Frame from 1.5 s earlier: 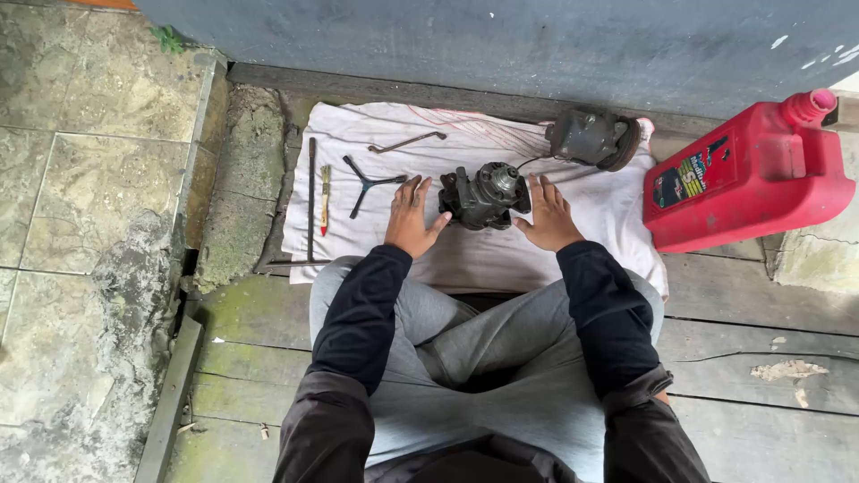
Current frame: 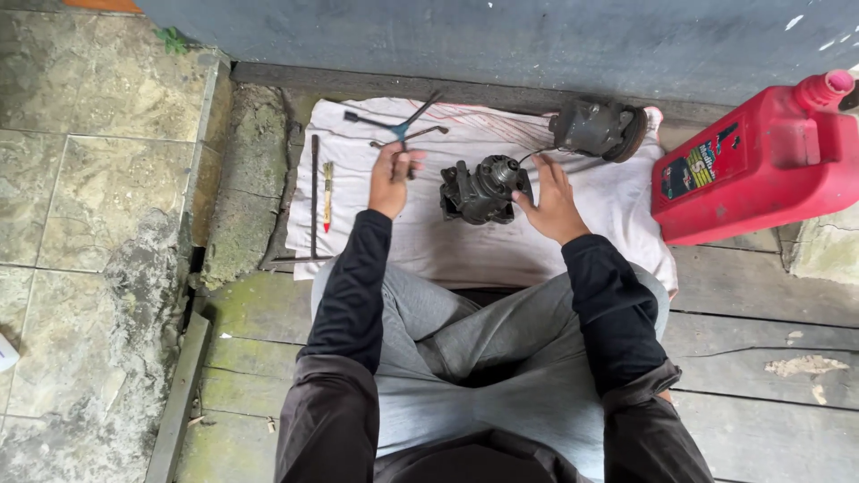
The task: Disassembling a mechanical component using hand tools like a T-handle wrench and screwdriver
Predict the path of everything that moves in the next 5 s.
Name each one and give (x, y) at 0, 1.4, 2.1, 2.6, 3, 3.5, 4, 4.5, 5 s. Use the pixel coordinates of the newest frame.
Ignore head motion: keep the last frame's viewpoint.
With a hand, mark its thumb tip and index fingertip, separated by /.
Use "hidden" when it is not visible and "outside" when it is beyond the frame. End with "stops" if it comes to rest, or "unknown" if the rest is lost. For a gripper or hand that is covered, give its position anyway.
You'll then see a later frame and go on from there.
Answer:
Y-shaped socket wrench: (400, 130) (528, 161) (522, 166) (509, 180) (510, 177) (494, 167) (488, 165) (485, 161) (502, 151)
dark metal compressor with exposed shaft: (485, 189) (489, 196) (487, 197) (491, 212) (488, 204) stops
left hand: (402, 152)/(407, 147) (478, 217)/(462, 183) (485, 223)/(468, 180) (487, 239)/(478, 189) (484, 226)/(472, 184) (482, 217)/(464, 169) stops
right hand: (513, 195)/(532, 156) (533, 161)/(526, 139) (518, 176)/(518, 148) (508, 191)/(503, 167) (510, 188)/(502, 161) (495, 177)/(486, 153) (492, 174)/(478, 153) (487, 173)/(480, 143) (485, 170)/(478, 171)

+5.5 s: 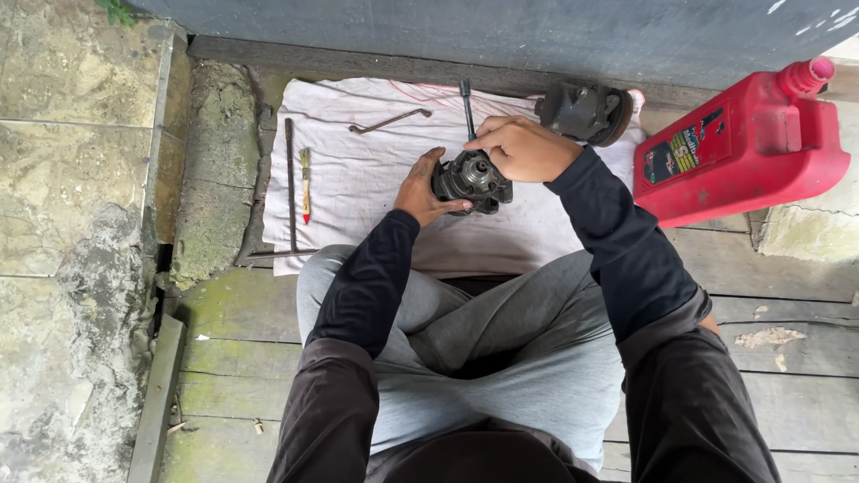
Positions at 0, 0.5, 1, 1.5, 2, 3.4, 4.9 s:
Y-shaped socket wrench: (474, 138) (476, 137) (476, 141) (478, 141) (497, 127) stops
left hand: (471, 206)/(445, 147) (471, 205)/(446, 148) (470, 207)/(444, 151) (472, 204)/(447, 148) (474, 204)/(448, 149) (473, 208)/(449, 151) (473, 208)/(457, 165)
right hand: (490, 147)/(469, 148) (485, 133)/(467, 149) (484, 151)/(469, 127) (477, 157)/(470, 143) (489, 133)/(483, 124) (516, 137)/(496, 95) (503, 137)/(494, 126)

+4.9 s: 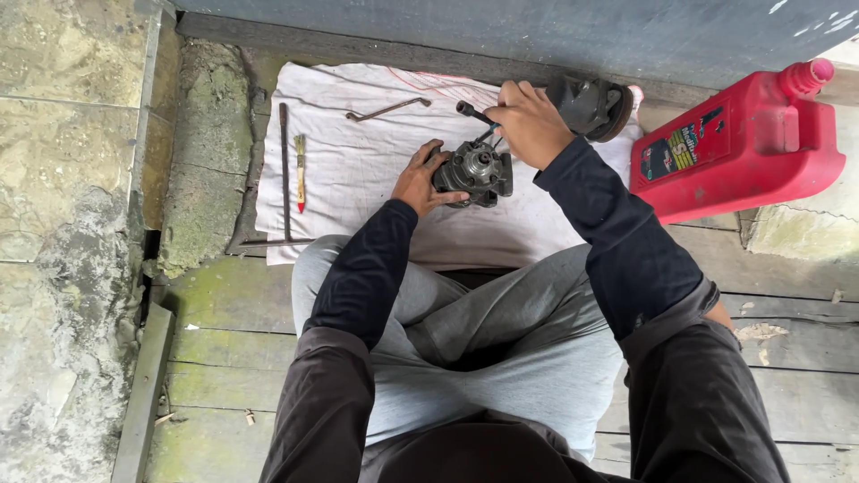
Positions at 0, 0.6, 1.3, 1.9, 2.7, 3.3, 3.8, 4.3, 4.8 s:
left hand: (467, 200)/(452, 156) (470, 197)/(455, 152) (470, 201)/(454, 155) (470, 201)/(454, 155) (470, 202)/(454, 155) (472, 201)/(454, 155) (471, 200)/(454, 155) (471, 201)/(446, 134) (472, 201)/(447, 133)
right hand: (500, 129)/(491, 117) (507, 124)/(479, 117) (523, 115)/(490, 111) (493, 126)/(491, 119) (512, 112)/(489, 117) (518, 106)/(486, 107) (506, 116)/(518, 81) (516, 108)/(490, 103) (503, 120)/(523, 87)

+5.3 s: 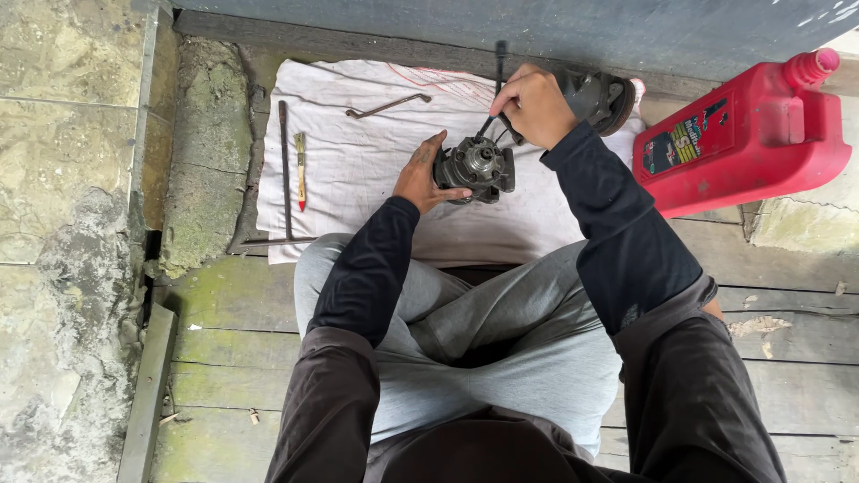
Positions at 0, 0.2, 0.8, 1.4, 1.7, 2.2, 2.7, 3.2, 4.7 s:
Y-shaped socket wrench: (498, 107) (494, 112) (498, 103) (501, 99) (517, 101) (517, 121) (527, 116) (516, 123) (526, 122)
right hand: (510, 105)/(493, 112) (502, 109)/(503, 95) (505, 110)/(486, 102) (499, 99)/(494, 92) (518, 104)/(513, 88) (514, 126)/(509, 115) (520, 116)/(517, 101) (513, 126)/(507, 116) (521, 127)/(519, 125)

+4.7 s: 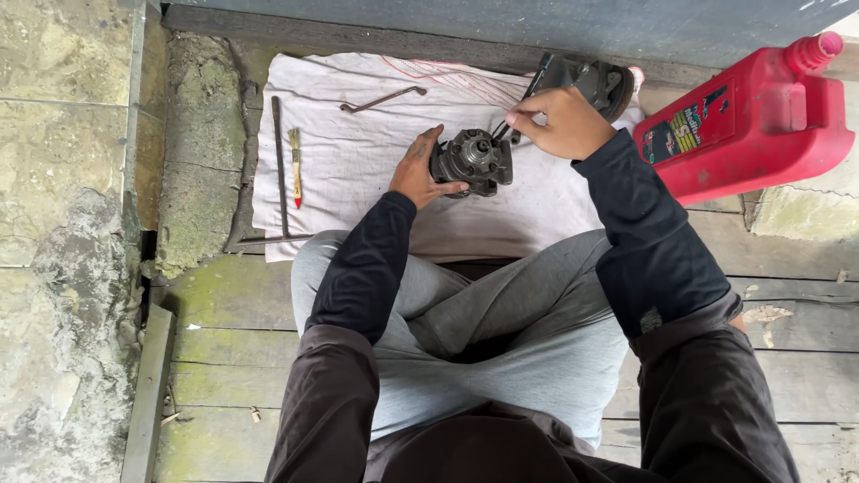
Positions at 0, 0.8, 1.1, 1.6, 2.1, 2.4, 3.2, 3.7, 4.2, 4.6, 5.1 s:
Y-shaped socket wrench: (521, 113) (518, 116) (520, 116) (525, 114) (530, 112) (533, 97) (483, 121) (477, 121) (474, 117) (479, 117) (480, 110)
left hand: (468, 191)/(442, 125) (469, 192)/(443, 126) (468, 192)/(442, 126) (469, 193)/(442, 127) (470, 192)/(444, 127) (469, 192)/(444, 126) (469, 190)/(442, 125) (464, 191)/(431, 119) (447, 194)/(431, 130) (431, 192)/(421, 129) (452, 186)/(426, 123)
right hand: (516, 118)/(514, 116) (551, 109)/(520, 108) (540, 103)/(515, 108) (517, 123)/(521, 114) (525, 116)/(535, 115) (525, 106)/(530, 92) (479, 131)/(481, 117) (476, 125)/(482, 85) (485, 122)/(472, 103) (482, 120)/(471, 107) (471, 119)/(469, 118)

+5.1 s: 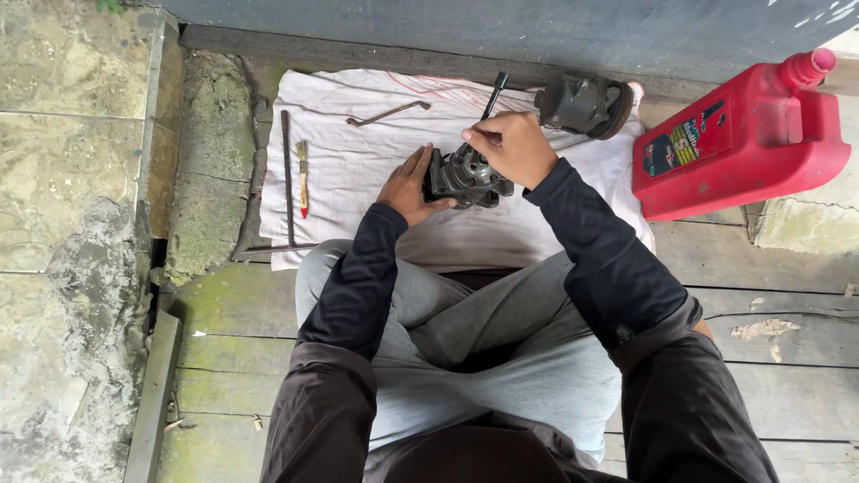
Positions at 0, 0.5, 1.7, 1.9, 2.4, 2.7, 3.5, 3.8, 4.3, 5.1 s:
right hand: (471, 138)/(470, 136) (489, 143)/(483, 119) (473, 129)/(476, 134) (467, 137)/(479, 125) (470, 140)/(481, 124) (482, 141)/(482, 109) (479, 131)/(469, 124) (477, 142)/(471, 116) (474, 133)/(460, 124) (476, 144)/(491, 99)

